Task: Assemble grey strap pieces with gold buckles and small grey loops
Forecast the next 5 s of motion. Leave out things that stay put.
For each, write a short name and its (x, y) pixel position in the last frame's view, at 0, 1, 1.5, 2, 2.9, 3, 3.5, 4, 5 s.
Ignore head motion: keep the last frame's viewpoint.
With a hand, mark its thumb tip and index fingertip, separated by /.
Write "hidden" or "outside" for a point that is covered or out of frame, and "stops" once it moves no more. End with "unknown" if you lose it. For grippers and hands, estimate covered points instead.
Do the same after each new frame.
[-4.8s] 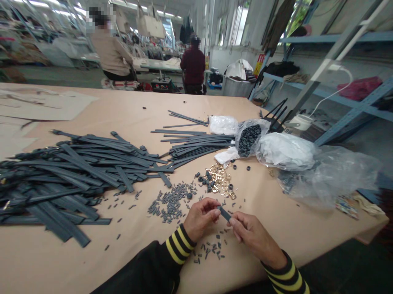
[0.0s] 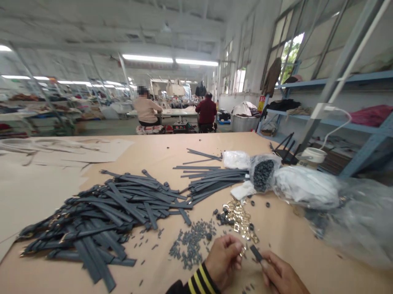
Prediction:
grey strap: (257, 255) (249, 259) (253, 262) (245, 256) (248, 257) (248, 258) (248, 258) (249, 255) (256, 268)
gold buckle: (243, 250) (242, 253) (246, 256) (248, 264) (252, 263) (252, 264) (252, 265) hidden hidden
left hand: (242, 244)/(239, 249) (246, 247)/(243, 251) (246, 250)/(243, 252) (252, 258)/(245, 258) (244, 246)/(244, 257) (244, 246)/(244, 257) (244, 247)/(243, 254) (243, 243)/(253, 257) (248, 257)/(246, 267)
right hand: (258, 260)/(256, 270) (254, 265)/(249, 272) (258, 267)/(256, 279) (253, 267)/(248, 269) (254, 263)/(255, 270) (254, 262)/(255, 268) (253, 264)/(257, 270) (255, 257)/(264, 262) (255, 275)/(258, 278)

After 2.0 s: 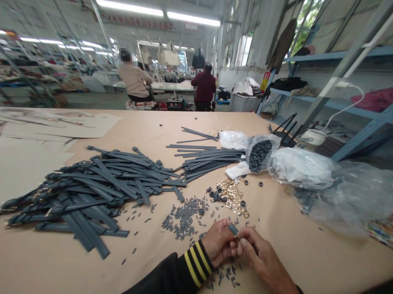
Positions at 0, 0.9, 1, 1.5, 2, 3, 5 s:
grey strap: (233, 230) (236, 231) (236, 231) (237, 232) (238, 229) (243, 240) hidden
left hand: (240, 232)/(234, 231) (233, 221)/(233, 230) (233, 222)/(232, 230) (233, 222)/(232, 228) (233, 219)/(241, 231) (236, 231)/(234, 239) unknown
right hand: (240, 239)/(236, 240) (241, 236)/(242, 242) (242, 235)/(242, 240) (241, 237)/(243, 241) (243, 232)/(252, 235) (242, 246)/(244, 248) unknown

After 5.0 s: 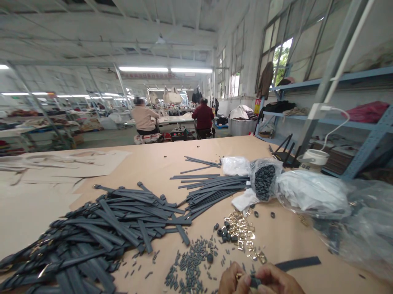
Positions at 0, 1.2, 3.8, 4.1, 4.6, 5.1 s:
grey strap: hidden (271, 258) outside (157, 227) (159, 220) hidden
grey strap: hidden hidden hidden hidden (210, 197) (213, 224)

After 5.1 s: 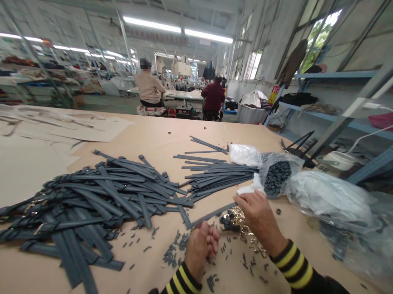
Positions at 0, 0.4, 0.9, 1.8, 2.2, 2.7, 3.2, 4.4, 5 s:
grey strap: (218, 212) (258, 261) (267, 274) (270, 279) (269, 285) (268, 287) (252, 275) (256, 262) (254, 267)
left hand: (207, 221)/(213, 220) (221, 234)/(227, 243) (223, 234)/(223, 250) (221, 233)/(220, 245) (223, 235)/(221, 246) (223, 236)/(220, 249) (243, 261)/(238, 260) (214, 243)/(219, 240) (244, 262)/(237, 264)
right hand: (244, 203)/(234, 199) (282, 276)/(272, 261) (277, 286)/(268, 272) (283, 293)/(273, 277) outside outside (257, 284)/(256, 287) (259, 270)/(260, 281) (256, 277)/(255, 289)

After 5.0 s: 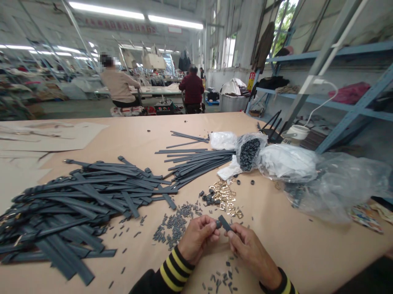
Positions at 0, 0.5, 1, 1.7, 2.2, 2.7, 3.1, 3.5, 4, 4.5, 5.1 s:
grey strap: (226, 225) (226, 235) (231, 241) (230, 240) (230, 236) (231, 245) (226, 235) (233, 221) (243, 218) (234, 231) (237, 233)
small grey loop: (218, 224) (219, 230) (224, 238) (226, 237) (228, 234) hidden hidden hidden hidden hidden hidden
left hand: (217, 223)/(214, 227) (220, 229)/(219, 228) (226, 235)/(222, 236) (227, 234)/(226, 237) (226, 235)/(226, 235) (233, 242)/(229, 242) (215, 222)/(212, 228) (224, 216)/(225, 220) (221, 207)/(225, 208) (229, 223)/(225, 224) (227, 224)/(225, 235)
right hand: (228, 232)/(228, 241) (231, 238)/(229, 250) (236, 244)/(242, 259) (231, 236)/(233, 253) (230, 234)/(230, 250) (232, 229)/(229, 233) (230, 240)/(232, 246) (239, 228)/(239, 233) (240, 221)/(239, 223) (228, 231)/(229, 247) (229, 235)/(233, 251)

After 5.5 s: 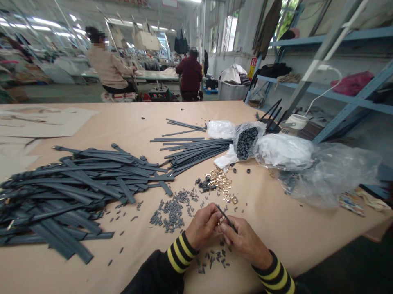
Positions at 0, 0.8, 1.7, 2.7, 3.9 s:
grey strap: (228, 220) (238, 216) (231, 222) (234, 236) (226, 217)
gold buckle: (219, 222) (223, 219) (227, 217) (228, 231) (230, 230)
left hand: (222, 214)/(221, 222) (221, 219)/(226, 222) (225, 214)/(224, 214) (227, 225)/(226, 225) (230, 225)/(232, 225)
right hand: (222, 225)/(224, 236) (229, 219)/(231, 230) (234, 223)/(232, 230) (238, 236)/(237, 244) (233, 231)/(231, 236)

